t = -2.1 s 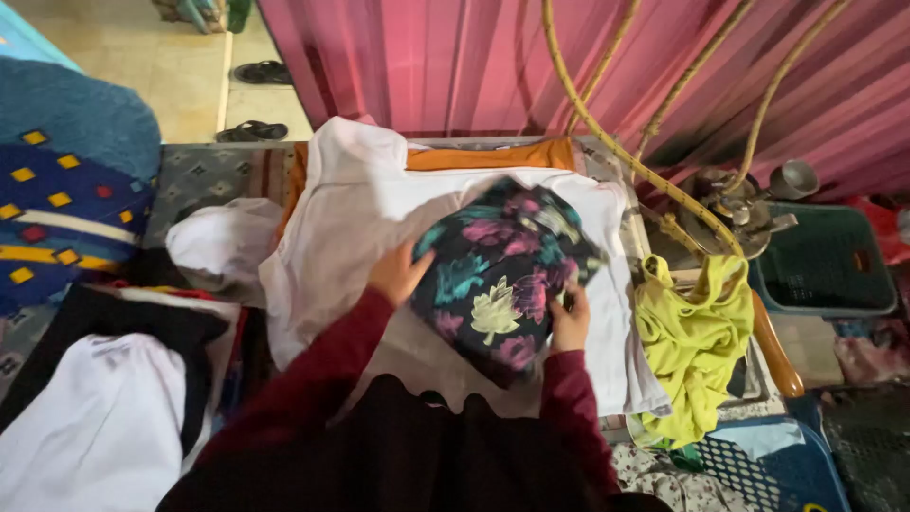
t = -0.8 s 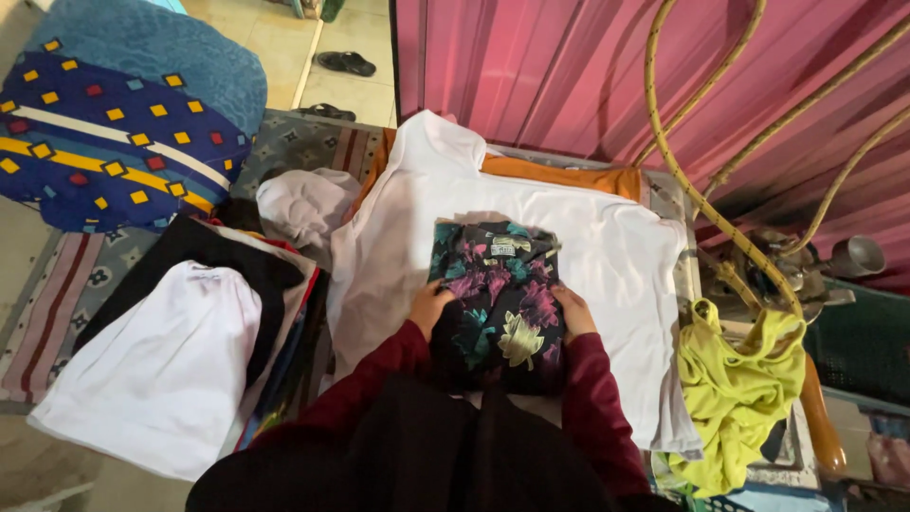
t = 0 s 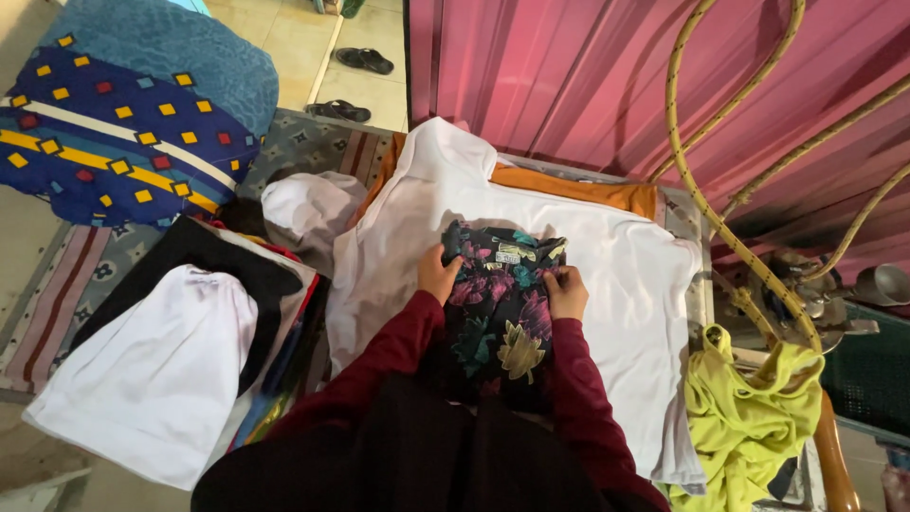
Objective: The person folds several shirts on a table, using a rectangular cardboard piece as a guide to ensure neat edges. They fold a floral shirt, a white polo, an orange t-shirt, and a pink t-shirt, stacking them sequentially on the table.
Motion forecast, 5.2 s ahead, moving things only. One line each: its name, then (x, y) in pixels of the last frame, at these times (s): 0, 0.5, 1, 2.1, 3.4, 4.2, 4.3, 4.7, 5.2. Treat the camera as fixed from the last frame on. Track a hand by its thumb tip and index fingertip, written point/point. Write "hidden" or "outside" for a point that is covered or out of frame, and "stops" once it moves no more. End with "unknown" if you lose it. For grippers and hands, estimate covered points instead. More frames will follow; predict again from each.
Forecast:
black floral shirt: (500, 313) (498, 304) (465, 452) (279, 279) (179, 326) (172, 316) (172, 316) (201, 292) (196, 299)
brown cardboard folding guide: hidden hidden (477, 461) (125, 251) outside (2, 492) (16, 493) (37, 506) outside
left hand: (463, 257)/(453, 252) (461, 231)/(447, 218) (319, 495)/(408, 417) (167, 338)/(167, 284) (73, 445)/(77, 423) (57, 451)/(27, 457) (60, 452)/(26, 457) (41, 467)/(7, 473) outside
right hand: (546, 271)/(557, 272) (552, 262)/(552, 253) (585, 482)/(560, 451) (420, 263)/(402, 238) (204, 228)/(213, 223) (218, 207)/(229, 210) (217, 204)/(226, 212) (220, 207)/(225, 208) (213, 212)/(221, 220)

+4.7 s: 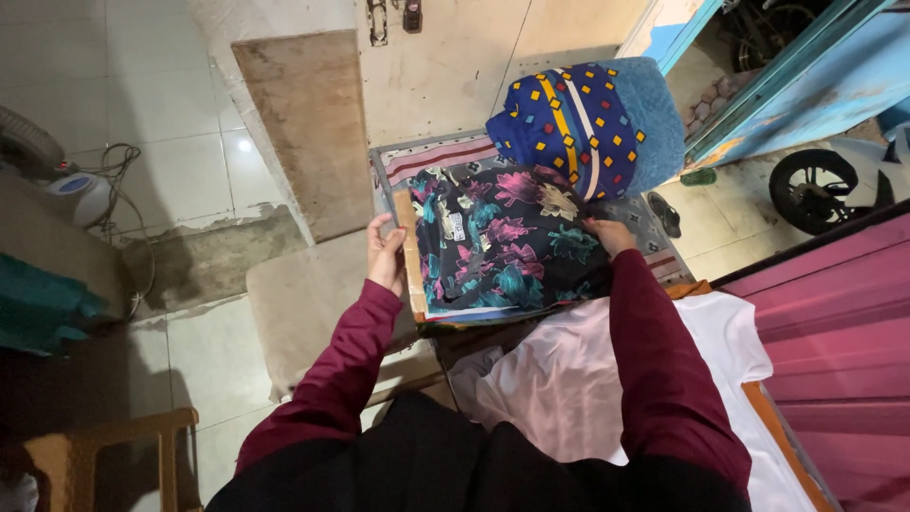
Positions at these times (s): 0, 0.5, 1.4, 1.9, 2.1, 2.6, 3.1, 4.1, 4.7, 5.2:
black floral shirt: (509, 239) (511, 241) (522, 219) (505, 223) (507, 225) (511, 242) (516, 249) (511, 250) stops
brown cardboard folding guide: (409, 253) (316, 260) (631, 456) (603, 457) (603, 457) hidden hidden hidden hidden hidden
left hand: (403, 232)/(390, 216) (211, 246)/(204, 230) (564, 291)/(575, 262) (526, 265)/(543, 253) (497, 288)/(523, 274) (441, 171)/(442, 163) (532, 174)/(524, 176) (515, 176)/(506, 184) (524, 193)/(532, 192) (532, 197)/(537, 194)
right hand: (585, 220)/(582, 222) (588, 221)/(581, 227) (678, 383)/(692, 375) (595, 277)/(599, 275) (585, 297)/(585, 289) (556, 173)/(559, 175) (568, 165)/(569, 174) (560, 163)/(557, 176) (567, 165)/(564, 173) (578, 147)/(575, 155)

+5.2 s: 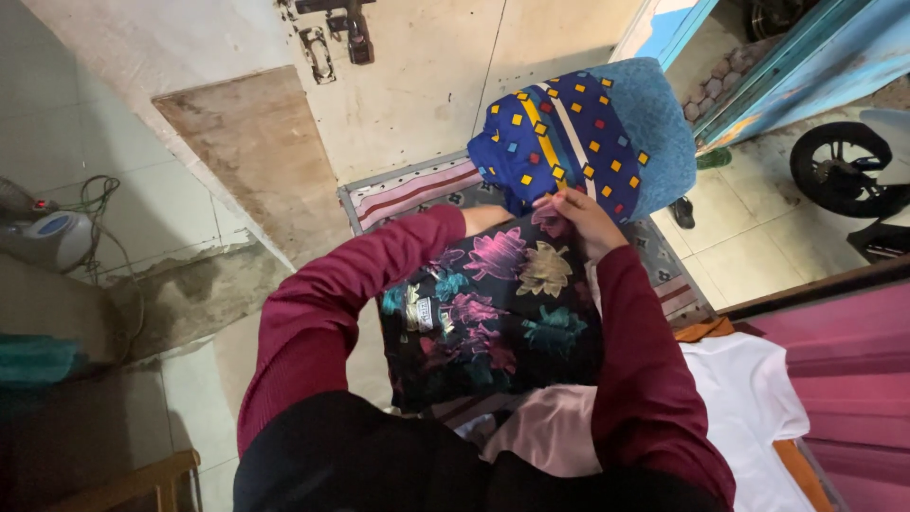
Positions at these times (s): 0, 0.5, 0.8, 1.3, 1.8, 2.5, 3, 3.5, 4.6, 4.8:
black floral shirt: (492, 310) (492, 305) (493, 304) (494, 303) (492, 292) stops
brown cardboard folding guide: hidden hidden hidden hidden hidden outside outside (640, 457) (655, 476) (671, 475)
white polo shirt: (718, 412) (718, 412) (718, 412) (718, 412) (718, 412) (718, 412) (718, 412) (718, 412) outside outside
left hand: (512, 241)/(520, 235) (462, 246)/(470, 243) (474, 255)/(471, 247) (409, 224)/(409, 231) (387, 236)/(385, 234) (459, 383)/(461, 363) (521, 393)/(521, 381) (542, 378)/(544, 367) (498, 461)/(487, 452) (588, 418)/(589, 428)
right hand: (556, 196)/(553, 204) (548, 212)/(543, 215) (554, 206)/(549, 208) (554, 217)/(551, 226) (550, 212)/(558, 215) (637, 475)/(657, 461) (635, 480)/(659, 470) (667, 376)/(676, 390) (610, 485)/(640, 442) (609, 480)/(633, 437)

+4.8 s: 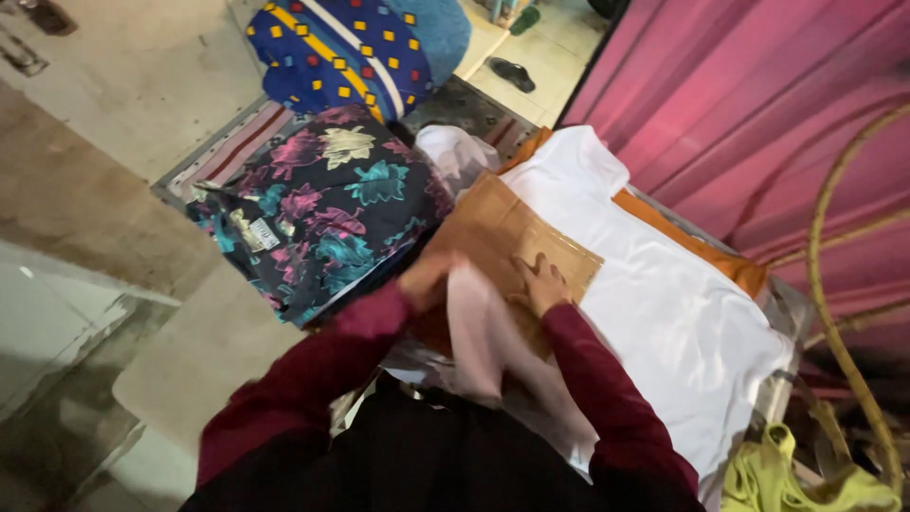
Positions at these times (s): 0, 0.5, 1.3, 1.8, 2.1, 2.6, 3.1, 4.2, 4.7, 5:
brown cardboard folding guide: (515, 253) (560, 240) (482, 199) stops
white polo shirt: (626, 320) (623, 300) (625, 310) (627, 306) (618, 292) (623, 291) (626, 283) (597, 275) (612, 285) (622, 293)
left hand: (461, 261)/(466, 268) (457, 189)/(485, 185) (505, 280)/(515, 249) (502, 278)/(515, 246) (505, 279)/(519, 246) (510, 276)/(521, 245) (505, 284)/(517, 251) (512, 271)/(512, 245) (525, 225)/(528, 202) (508, 213)/(518, 194)
right hand: (507, 300)/(509, 256) (536, 284)/(529, 267) (576, 380)/(595, 353) (752, 453)/(754, 439) (738, 407)/(756, 409) (760, 420)/(773, 424) (595, 261)/(592, 252) (598, 173)/(605, 180) (517, 324)/(521, 317) (521, 317)/(527, 303)

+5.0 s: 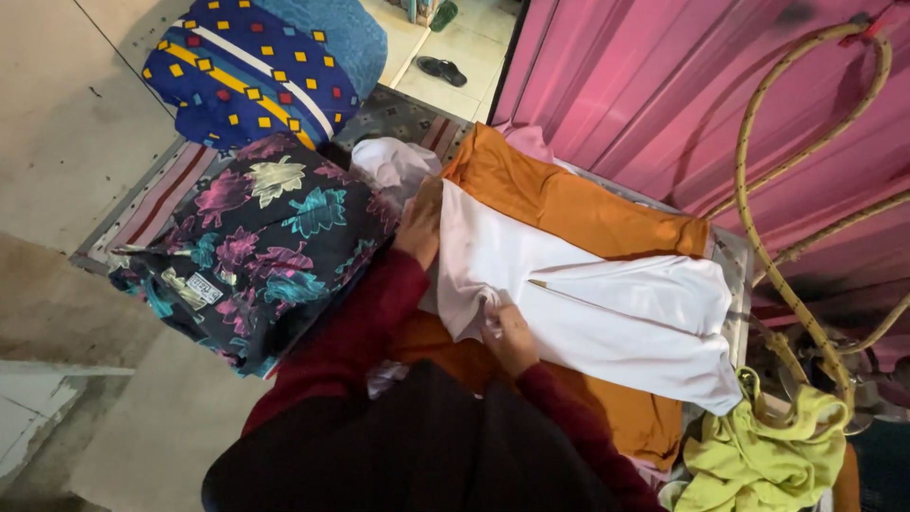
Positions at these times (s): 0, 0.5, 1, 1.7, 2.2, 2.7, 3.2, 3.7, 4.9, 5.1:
white polo shirt: (569, 299) (554, 310) (566, 309) (549, 301) (538, 295) (541, 301) (543, 308) (534, 313) (454, 260) (447, 275)
left hand: (448, 229)/(455, 208) (440, 335)/(434, 330) (437, 259)/(434, 267) (523, 289)/(524, 275) (519, 280)/(521, 270) (537, 262)/(536, 248) (532, 275)/(534, 257) (584, 346)/(592, 316) (416, 226)/(417, 202) (402, 279)/(383, 244)
right hand: (480, 333)/(483, 317) (489, 357)/(489, 341) (509, 296)/(521, 300) (498, 316)/(504, 311) (709, 299)/(706, 284) (705, 319)/(728, 334) (723, 342)/(727, 338) (706, 425)/(705, 428) (508, 288)/(522, 273) (503, 288)/(523, 272)

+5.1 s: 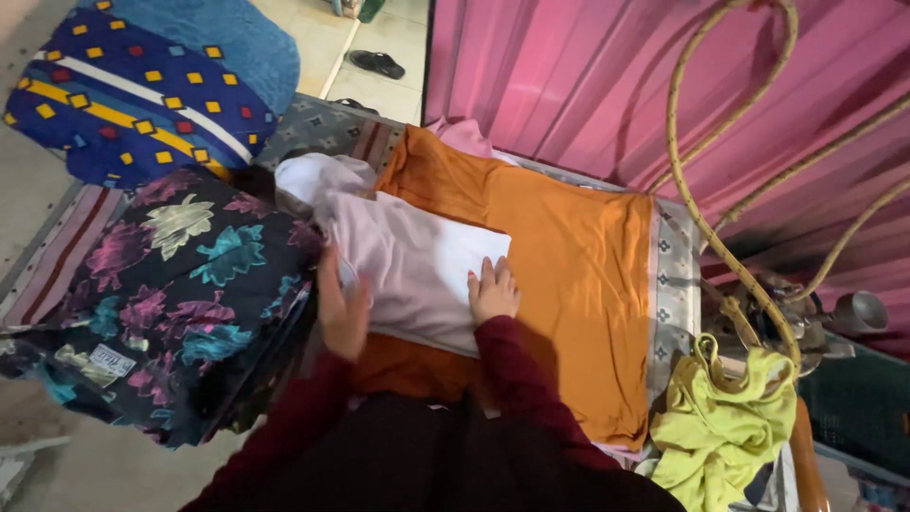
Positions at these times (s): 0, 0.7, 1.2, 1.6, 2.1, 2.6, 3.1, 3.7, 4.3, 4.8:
white polo shirt: (412, 270) (454, 271) (515, 286) (509, 290) (499, 298) (494, 305) (492, 315) (488, 315) (492, 311) (494, 308)
left hand: (365, 281)/(339, 248) (386, 270)/(380, 262) (486, 313)/(478, 274) (476, 222)/(464, 220) (464, 239)/(453, 218) (459, 226)/(478, 220) (457, 228)/(462, 221) (447, 224)/(449, 222) (459, 213)/(452, 209) (455, 202)/(448, 200)
right hand: (471, 274)/(488, 255) (532, 270)/(546, 271) (556, 349)/(575, 345) (571, 254)/(565, 264) (562, 253)/(558, 262) (561, 244)/(548, 223) (558, 261)/(551, 253) (559, 249)/(556, 247) (559, 243)/(558, 238) (576, 236)/(570, 239)

